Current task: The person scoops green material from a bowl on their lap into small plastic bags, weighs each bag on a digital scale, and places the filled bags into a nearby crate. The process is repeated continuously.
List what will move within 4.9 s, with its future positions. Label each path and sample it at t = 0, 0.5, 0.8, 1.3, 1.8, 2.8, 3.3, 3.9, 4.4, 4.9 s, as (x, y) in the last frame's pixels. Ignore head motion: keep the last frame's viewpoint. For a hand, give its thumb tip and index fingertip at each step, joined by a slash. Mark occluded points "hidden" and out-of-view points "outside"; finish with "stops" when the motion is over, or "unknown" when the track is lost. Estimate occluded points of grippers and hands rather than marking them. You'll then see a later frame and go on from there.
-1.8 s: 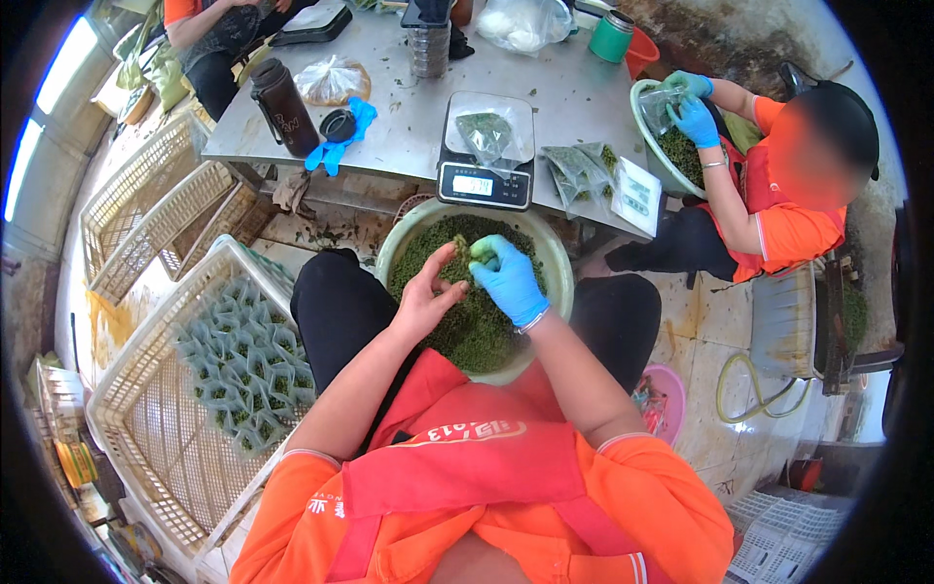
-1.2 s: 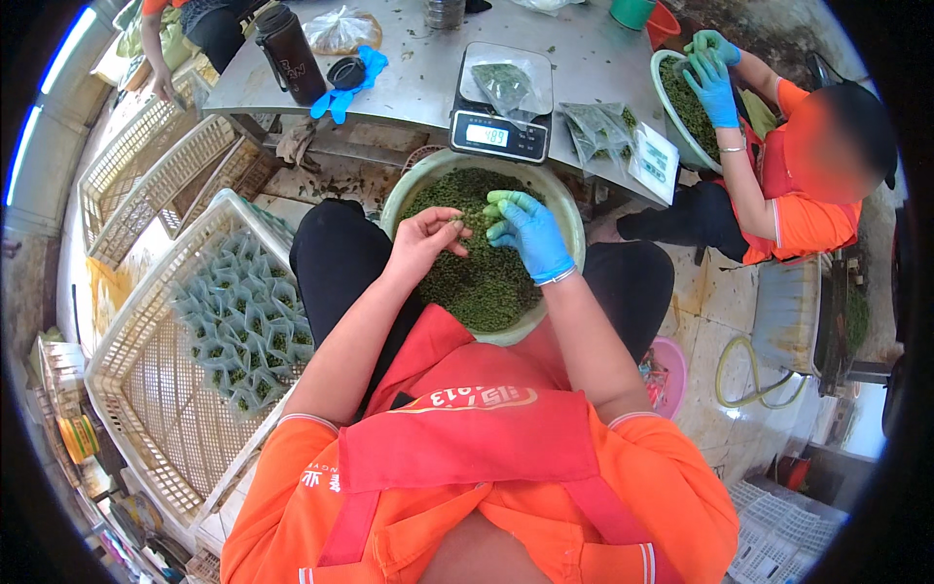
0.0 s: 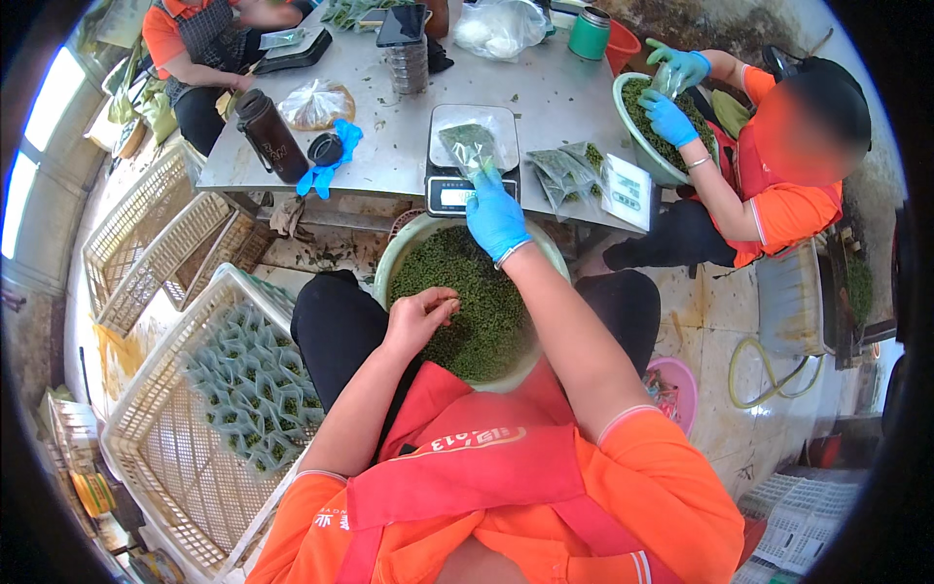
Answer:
small clear bag of green peppercorns: (468, 147) (468, 147) (468, 147) (468, 147) (468, 147) (408, 198) (415, 202) (396, 206) (265, 249) (179, 410)
small clear bag of green peppercorns: hidden hidden hidden (589, 135) (589, 135) (589, 135) (589, 135) (604, 134) (465, 145) (464, 146)
left hand: (453, 302)/(454, 294) (462, 316)/(459, 307) (465, 316)/(461, 301) (451, 293)/(456, 295) (458, 304)/(448, 297) (408, 228)/(389, 198) (404, 234)/(399, 198) (410, 213)/(390, 200) (265, 265)/(266, 253) (184, 405)/(180, 409)
right hand: (481, 195)/(479, 161) (483, 306)/(487, 299) (470, 302)/(469, 299) (484, 277)/(481, 269) (509, 197)/(503, 182) (415, 221)/(408, 213) (413, 232)/(403, 219) (606, 122)/(604, 111) (502, 164)/(494, 133) (497, 274)/(489, 259)

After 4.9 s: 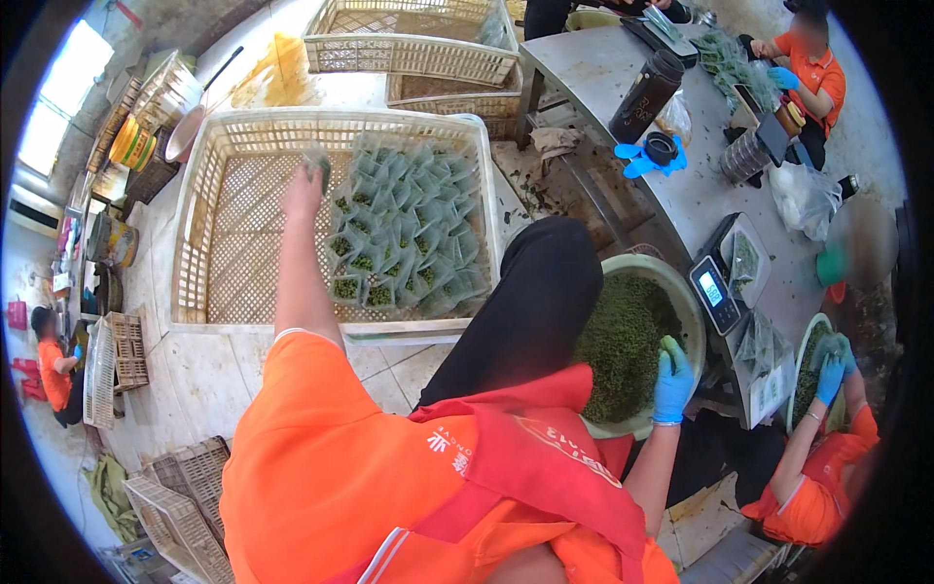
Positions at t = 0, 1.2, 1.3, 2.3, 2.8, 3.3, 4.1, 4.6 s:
sprig of green peppercorns: hidden hidden hidden hidden hidden (663, 338) (701, 336) (733, 285)
left hand: (321, 169)/(309, 167) (633, 345)/(639, 335) (630, 342)/(643, 327) (648, 339)/(650, 334) (641, 353)/(646, 339) (652, 336)/(668, 314) (647, 333)/(655, 323) (645, 330)/(648, 327)
right hand: (664, 355)/(668, 339) (653, 357)/(659, 346) (680, 341)/(696, 326) (661, 341)/(665, 333) (707, 303)/(724, 286) (670, 339)/(676, 338) (708, 353)/(710, 345) (725, 303)/(736, 291)

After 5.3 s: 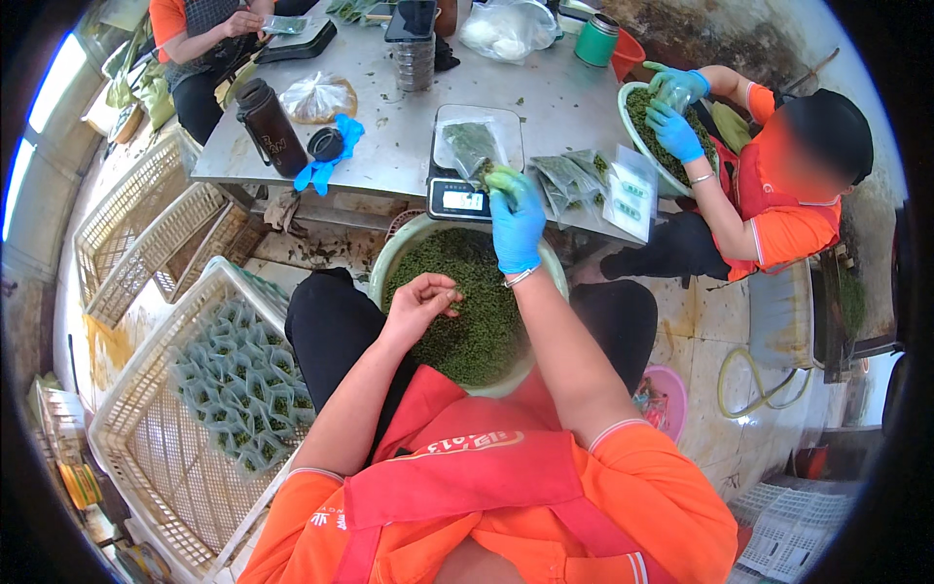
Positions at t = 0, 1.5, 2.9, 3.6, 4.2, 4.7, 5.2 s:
small clear bag of green peppercorns: (471, 147) (471, 147) (407, 201) (381, 196) (290, 229) (159, 398) (177, 372)
small clear bag of green peppercorns: hidden (596, 138) (596, 138) (593, 135) (469, 145) stops
left hand: (452, 292)/(453, 285) (435, 282)/(434, 274) (403, 223)/(385, 185) (395, 205)/(367, 191) (279, 241)/(277, 236) (151, 395)/(153, 398) (176, 375)/(165, 382)
right hand: (496, 191)/(497, 178) (457, 294)/(451, 291) (419, 226)/(415, 216) (607, 131)/(599, 123) (512, 180)/(499, 157) (509, 267)/(500, 252) (484, 303)/(478, 285)

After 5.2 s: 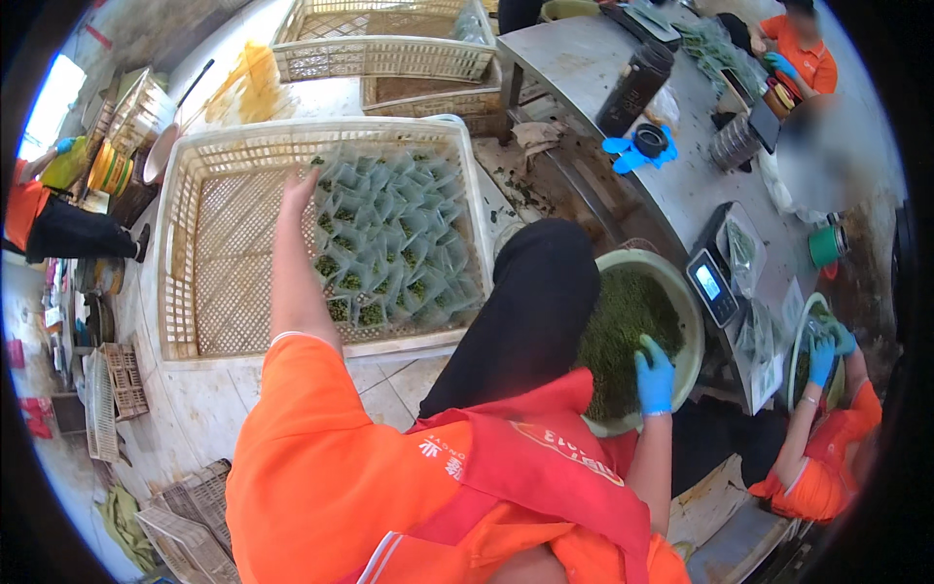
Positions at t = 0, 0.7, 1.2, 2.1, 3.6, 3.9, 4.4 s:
small clear bag of green peppercorns: (741, 251) (741, 251) (741, 251) (741, 251) (685, 244) (667, 230) (662, 224)
left hand: (313, 170)/(291, 166) (639, 346)/(658, 326) (645, 312)/(638, 316) (640, 327)/(636, 326) (648, 247)/(666, 218) (657, 246)/(651, 207) (662, 235)/(644, 210)
right hand: (637, 353)/(643, 336) (646, 347)/(647, 339) (729, 302)/(726, 288) (648, 350)/(645, 348) (668, 254)/(669, 234) (697, 285)/(693, 263) (789, 316)/(794, 305)

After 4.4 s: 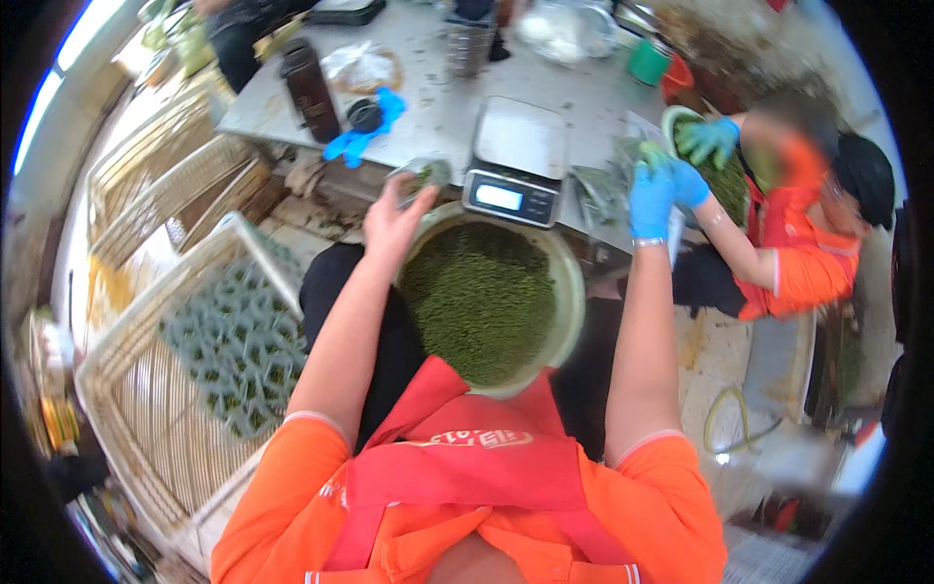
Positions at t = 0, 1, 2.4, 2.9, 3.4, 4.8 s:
small clear bag of green peppercorns: (420, 182) (165, 361) hidden hidden hidden hidden
small clear bag of green peppercorns: (628, 161) (510, 140) stops
left hand: (431, 191)/(409, 179) (173, 351)/(170, 366) (464, 298)/(460, 292) (478, 291)/(478, 270) (475, 292)/(473, 293) (470, 294)/(461, 286)
right hand: (640, 160)/(640, 145) (508, 269)/(502, 256) (519, 195)/(528, 168) (490, 282)/(487, 274) (489, 282)/(493, 275) (525, 216)/(529, 194)

